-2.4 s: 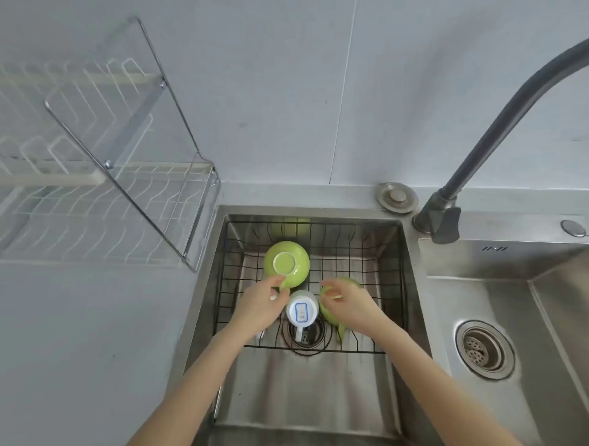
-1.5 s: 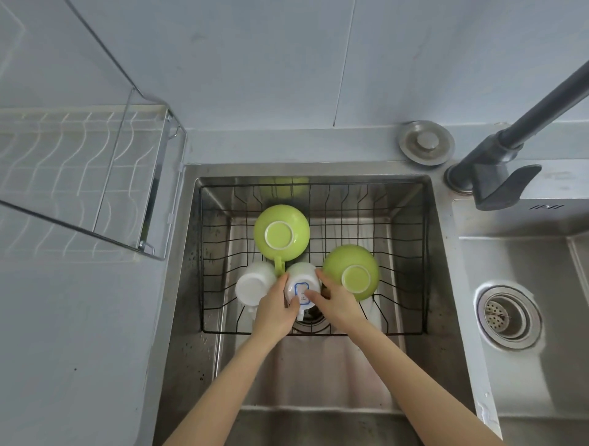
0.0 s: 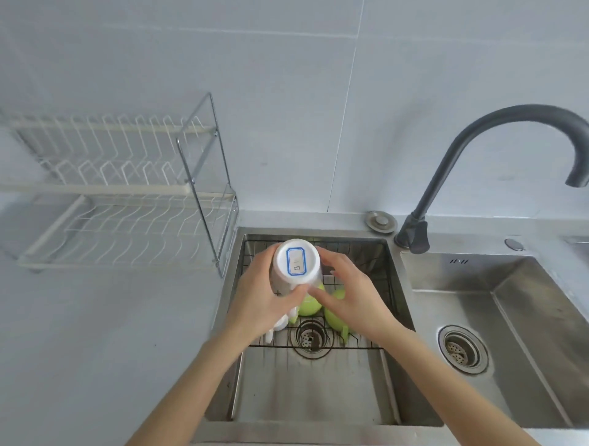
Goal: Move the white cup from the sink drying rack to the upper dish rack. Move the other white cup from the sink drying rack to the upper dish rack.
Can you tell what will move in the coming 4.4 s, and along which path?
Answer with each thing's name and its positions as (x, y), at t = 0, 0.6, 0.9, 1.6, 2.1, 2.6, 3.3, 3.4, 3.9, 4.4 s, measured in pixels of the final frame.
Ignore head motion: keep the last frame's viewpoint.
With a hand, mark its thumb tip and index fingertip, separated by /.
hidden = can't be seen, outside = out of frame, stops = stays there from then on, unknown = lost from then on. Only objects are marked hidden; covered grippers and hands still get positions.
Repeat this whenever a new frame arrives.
white mug with blue label: (296, 267) (163, 145) (98, 59) (154, 132) (171, 158) (163, 156) stops
left hand: (306, 287)/(299, 247) (152, 165)/(164, 118) (90, 66)/(98, 38) (149, 121)/(155, 125) (172, 148)/(156, 145) (154, 131)/(143, 112) (192, 156)/(196, 119) (216, 184)/(219, 148) (269, 261)/(266, 238) (272, 300)/(265, 283)
right hand: (308, 289)/(307, 249) (179, 186)/(191, 125) (116, 101)/(117, 5) (160, 145)/(154, 105) (173, 164)/(169, 127) (165, 144)/(153, 104) (229, 180)/(232, 140) (250, 201)/(252, 165) (303, 272)/(304, 254) (290, 301)/(296, 297)

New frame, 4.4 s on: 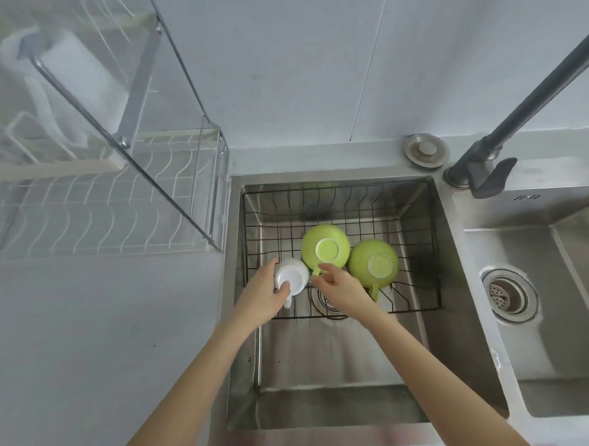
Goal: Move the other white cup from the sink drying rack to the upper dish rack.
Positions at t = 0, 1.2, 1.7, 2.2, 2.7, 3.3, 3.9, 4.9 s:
plain white mug: (292, 277) (293, 283) (311, 288) (292, 288) (192, 265) outside outside outside
left hand: (288, 278)/(276, 252) (282, 286)/(283, 281) (307, 321)/(293, 283) (302, 339)/(275, 280) (129, 398)/(82, 280) unknown
right hand: (311, 274)/(317, 263) (308, 281)/(302, 284) (326, 283)/(316, 293) (315, 297)/(300, 291) (188, 329)/(191, 241) outside outside outside

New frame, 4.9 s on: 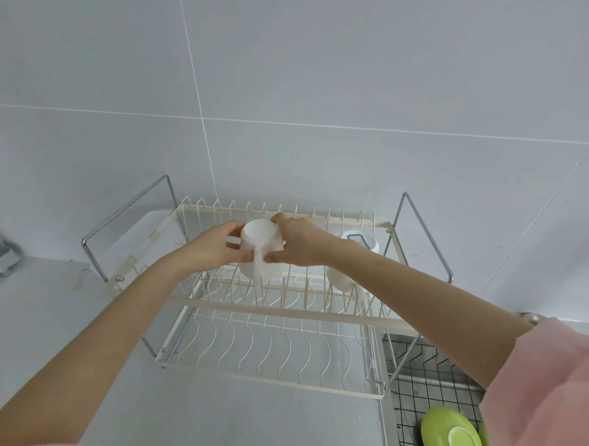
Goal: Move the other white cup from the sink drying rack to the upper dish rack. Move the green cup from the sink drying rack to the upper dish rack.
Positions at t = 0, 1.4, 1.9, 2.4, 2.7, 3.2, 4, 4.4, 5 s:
green cup: (484, 434) (484, 434) (484, 434) (484, 434) outside outside outside (510, 445) outside
left hand: (262, 254)/(257, 227) (580, 311)/(554, 243) outside/(588, 341) (577, 431)/(537, 395) (556, 442)/(515, 411) outside/(492, 425) outside/(482, 416) outside/(500, 413) outside/(513, 445)
right hand: (265, 258)/(274, 225) outside/(584, 258) outside outside/(581, 391) (569, 443)/(554, 421) (535, 445)/(525, 426) (532, 443)/(526, 424) (560, 436)/(553, 415) outside/(565, 444)

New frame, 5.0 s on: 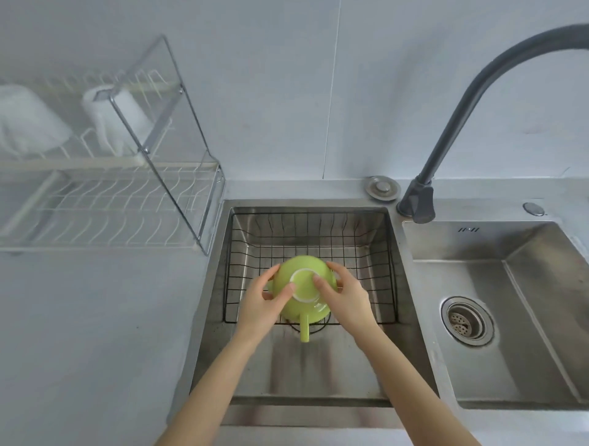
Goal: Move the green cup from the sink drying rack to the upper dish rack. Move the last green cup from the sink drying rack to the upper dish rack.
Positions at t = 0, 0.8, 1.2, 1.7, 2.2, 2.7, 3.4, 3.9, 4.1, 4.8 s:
green cup: (305, 289) (174, 296) (152, 261) (166, 214) (179, 209) (179, 207) (168, 204) stops
left hand: (294, 285)/(281, 264) (131, 289)/(139, 269) (112, 269)/(111, 234) (135, 218)/(134, 192) (152, 203)/(155, 189) (154, 204)/(155, 187) (138, 208)/(135, 186) (117, 260)/(119, 226) (136, 276)/(139, 243) (254, 291)/(249, 261)
right hand: (311, 273)/(321, 259) (157, 281)/(185, 267) (128, 240)/(159, 231) (149, 197)/(175, 187) (169, 188)/(191, 185) (161, 198)/(188, 184) (135, 209)/(166, 180) (146, 272)/(168, 233) (179, 288)/(200, 251) (286, 298)/(302, 269)

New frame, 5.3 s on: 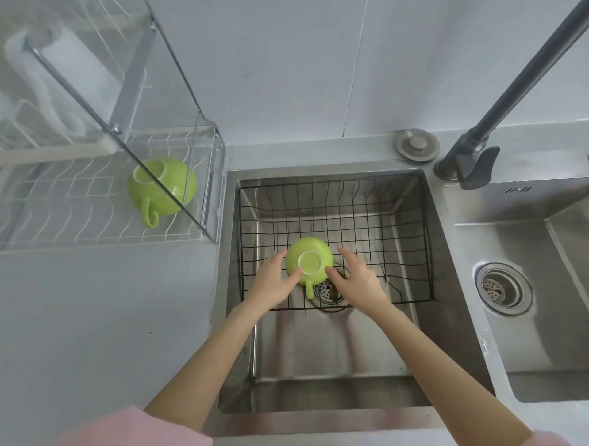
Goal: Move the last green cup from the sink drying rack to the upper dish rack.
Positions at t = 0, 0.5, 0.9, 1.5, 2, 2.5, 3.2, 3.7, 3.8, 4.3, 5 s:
green cup: (309, 260) (308, 265) (309, 266) (313, 258) (302, 271) (234, 290) (131, 264) (101, 213) (100, 210) (104, 209) (106, 195)
left hand: (303, 267)/(288, 247) (307, 260)/(290, 250) (305, 260)/(288, 246) (305, 257)/(286, 237) (279, 293)/(266, 261) (172, 330)/(171, 286) (42, 305)/(47, 257) (14, 227)/(14, 193) (16, 221)/(17, 189) (40, 220)/(35, 191) (53, 202)/(45, 177)
right hand: (326, 266)/(335, 243) (318, 259)/(331, 246) (316, 256)/(329, 246) (323, 252)/(335, 243) (305, 276)/(323, 258) (204, 309)/(240, 287) (62, 299)/(117, 253) (40, 239)/(86, 210) (43, 231)/(87, 204) (44, 222)/(89, 204) (46, 200)/(83, 169)

